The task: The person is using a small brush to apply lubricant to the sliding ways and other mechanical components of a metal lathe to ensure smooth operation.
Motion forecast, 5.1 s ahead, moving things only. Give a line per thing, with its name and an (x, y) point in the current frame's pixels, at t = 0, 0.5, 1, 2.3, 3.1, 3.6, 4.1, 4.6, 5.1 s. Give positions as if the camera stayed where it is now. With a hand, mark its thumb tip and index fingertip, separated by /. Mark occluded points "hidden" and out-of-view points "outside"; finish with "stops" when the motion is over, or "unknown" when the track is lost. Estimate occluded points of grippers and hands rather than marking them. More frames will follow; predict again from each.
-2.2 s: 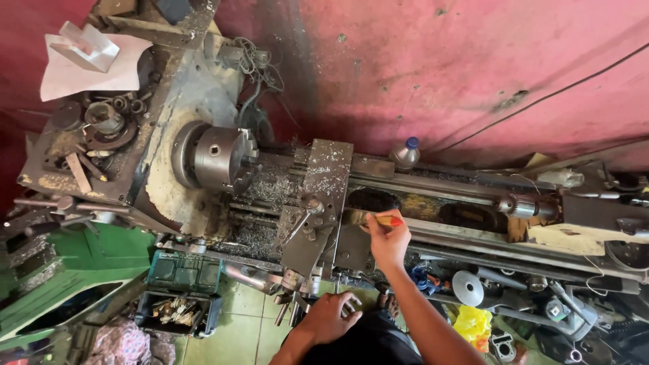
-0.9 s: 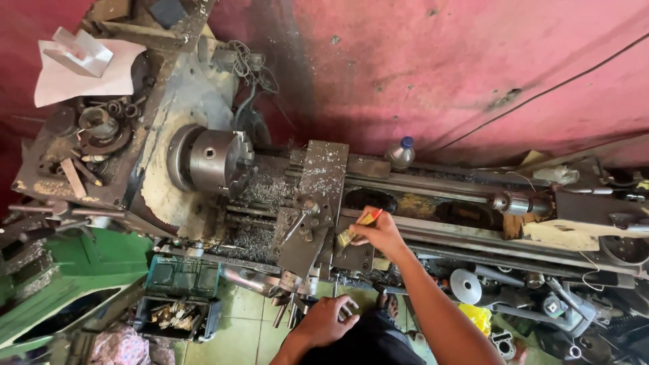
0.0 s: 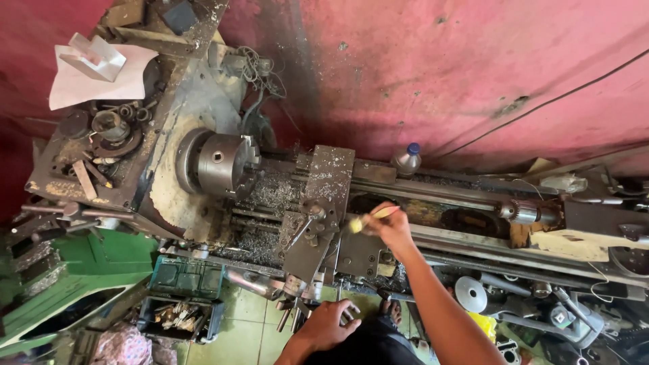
small paintbrush with red-tipped wooden handle: (371, 218) (375, 221) (383, 210) (455, 211) (428, 235) (452, 240) (441, 246) (442, 243) (427, 246)
left hand: (360, 323)/(358, 315) (367, 319)/(364, 315) (374, 323)/(374, 318) (361, 295)/(365, 288) (376, 302)/(378, 295) (375, 310)/(375, 304) (376, 312)/(371, 293) (376, 317)/(363, 312) (369, 320)/(376, 302)
right hand: (366, 219)/(370, 218) (364, 220)/(368, 222) (374, 211)/(378, 208) (447, 208)/(452, 208) (430, 238)/(426, 237) (443, 237)/(448, 233) (436, 254)/(431, 246) (439, 242)/(441, 240) (422, 245)/(426, 245)

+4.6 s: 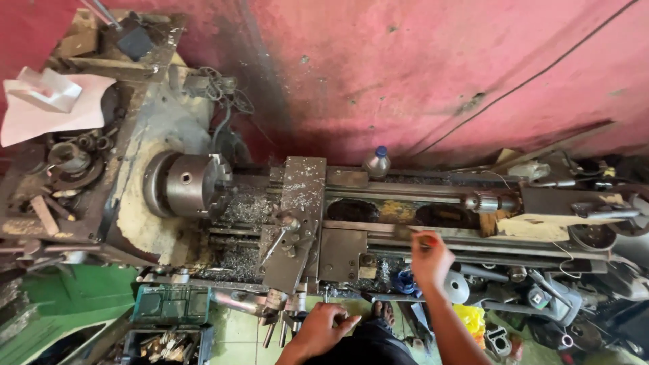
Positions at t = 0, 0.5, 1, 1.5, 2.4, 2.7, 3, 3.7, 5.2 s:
small paintbrush with red-tipped wooden handle: (418, 239) (403, 244) (406, 268) (370, 252) (367, 261) (368, 259) (405, 255) (397, 258) (392, 259)
left hand: (360, 319)/(348, 316) (354, 324)/(359, 304) (382, 296)/(372, 261) (366, 321)/(362, 320) (363, 334)/(360, 313) (365, 331)/(364, 313) (366, 330)/(367, 315) (391, 291)/(366, 266) (401, 315)/(388, 309)
right hand: (414, 239)/(416, 236) (398, 243)/(403, 242) (401, 268)/(405, 266) (368, 258)/(364, 264) (360, 271)/(362, 270) (362, 261)/(365, 264) (408, 261)/(399, 261) (393, 255)/(399, 257) (378, 259)/(385, 259)

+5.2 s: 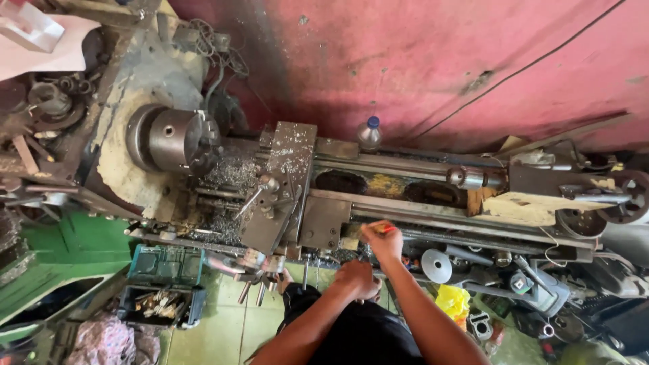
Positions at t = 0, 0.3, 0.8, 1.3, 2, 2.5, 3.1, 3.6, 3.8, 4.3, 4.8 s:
small paintbrush with red-tipped wooden handle: (373, 230) (372, 224) (373, 228) (344, 252) (337, 260) (364, 264) (341, 261) (339, 259) (337, 264) (326, 264) (335, 262)
left hand: (376, 285)/(365, 279) (371, 283)/(367, 278) (347, 292)/(348, 290) (345, 285)/(346, 284) (347, 277)/(351, 273) (347, 269)/(352, 266) (357, 267)/(359, 274) (334, 268)/(338, 269) (329, 274)/(316, 259) (327, 285)/(313, 271) (329, 285)/(325, 267)
right hand: (359, 230)/(367, 230) (365, 223)/(370, 223) (364, 225)/(370, 226) (343, 254)/(344, 254) (326, 261)/(332, 259) (365, 261)/(370, 262) (335, 264)/(339, 259) (335, 260)/(338, 256) (334, 264)/(336, 261) (324, 264)/(324, 262) (336, 267)/(331, 260)

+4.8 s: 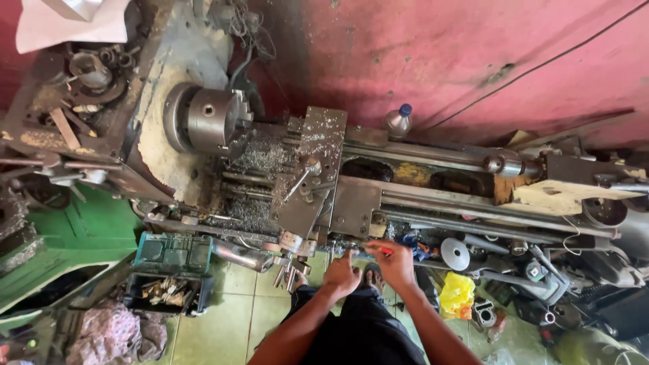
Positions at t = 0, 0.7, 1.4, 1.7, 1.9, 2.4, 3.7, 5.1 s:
small paintbrush with red-tipped wooden handle: (371, 247) (365, 244) (370, 260) (362, 260) (370, 253) (356, 250) (358, 254) (339, 253)
left hand: (361, 270)/(355, 253) (358, 272)/(348, 283) (339, 287)/(340, 273) (331, 290)/(335, 280) (329, 288)/(332, 280) (335, 286)/(340, 280) (343, 277)/(343, 267) (337, 269)/(325, 247)
right hand: (372, 252)/(367, 245) (366, 242)/(363, 241) (380, 257)/(374, 259) (361, 261)/(360, 254) (370, 260)/(367, 249) (362, 257)/(350, 247) (361, 268)/(352, 258) (339, 255)/(333, 253)

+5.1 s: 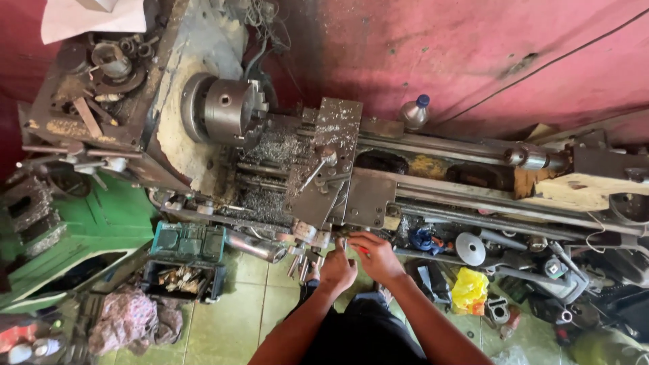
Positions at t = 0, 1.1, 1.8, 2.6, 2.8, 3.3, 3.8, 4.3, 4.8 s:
small paintbrush with red-tipped wooden handle: (354, 244) (354, 238) (349, 240) (353, 242) (366, 252) (359, 247) (354, 250) (350, 252) (351, 260)
left hand: (351, 260)/(338, 238) (351, 274)/(344, 271) (350, 268)/(340, 261) (357, 266)/(346, 266) (356, 269)/(347, 267) (352, 276)/(346, 270) (350, 277)/(343, 272) (352, 277)/(344, 273) (346, 276)/(337, 264)
right hand: (353, 246)/(348, 244) (363, 244)/(350, 242) (354, 253)/(343, 245) (358, 250)/(345, 238) (378, 258)/(362, 249) (358, 250)/(353, 245) (359, 260)/(356, 249) (360, 262)/(351, 255) (356, 265)/(356, 264)

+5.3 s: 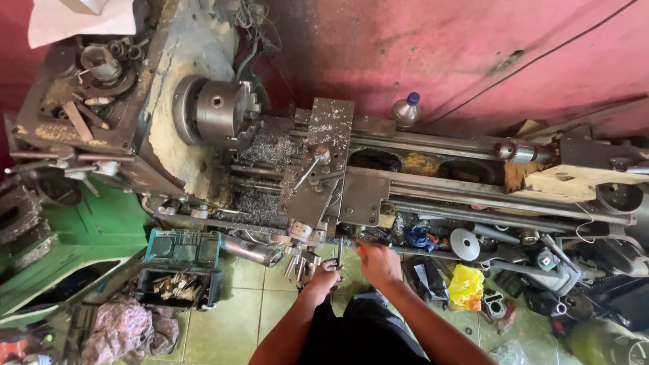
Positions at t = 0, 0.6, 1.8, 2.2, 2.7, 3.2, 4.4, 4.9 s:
small paintbrush with red-tipped wooden handle: (357, 244) (364, 259) (357, 261) (359, 259) (385, 247) (402, 243) (388, 241) (380, 244)
left hand: (323, 259)/(331, 264) (328, 267)/(320, 271) (318, 260)/(313, 268) (322, 265)/(316, 261) (325, 263)/(320, 268) (329, 267)/(331, 273) (335, 268)/(327, 274) (330, 263)/(326, 271)
right hand: (355, 251)/(353, 242) (363, 259)/(365, 269) (362, 257)/(364, 266) (359, 259)/(364, 269) (382, 248)/(382, 243) (407, 248)/(400, 238) (396, 237)/(396, 244) (381, 248)/(377, 237)

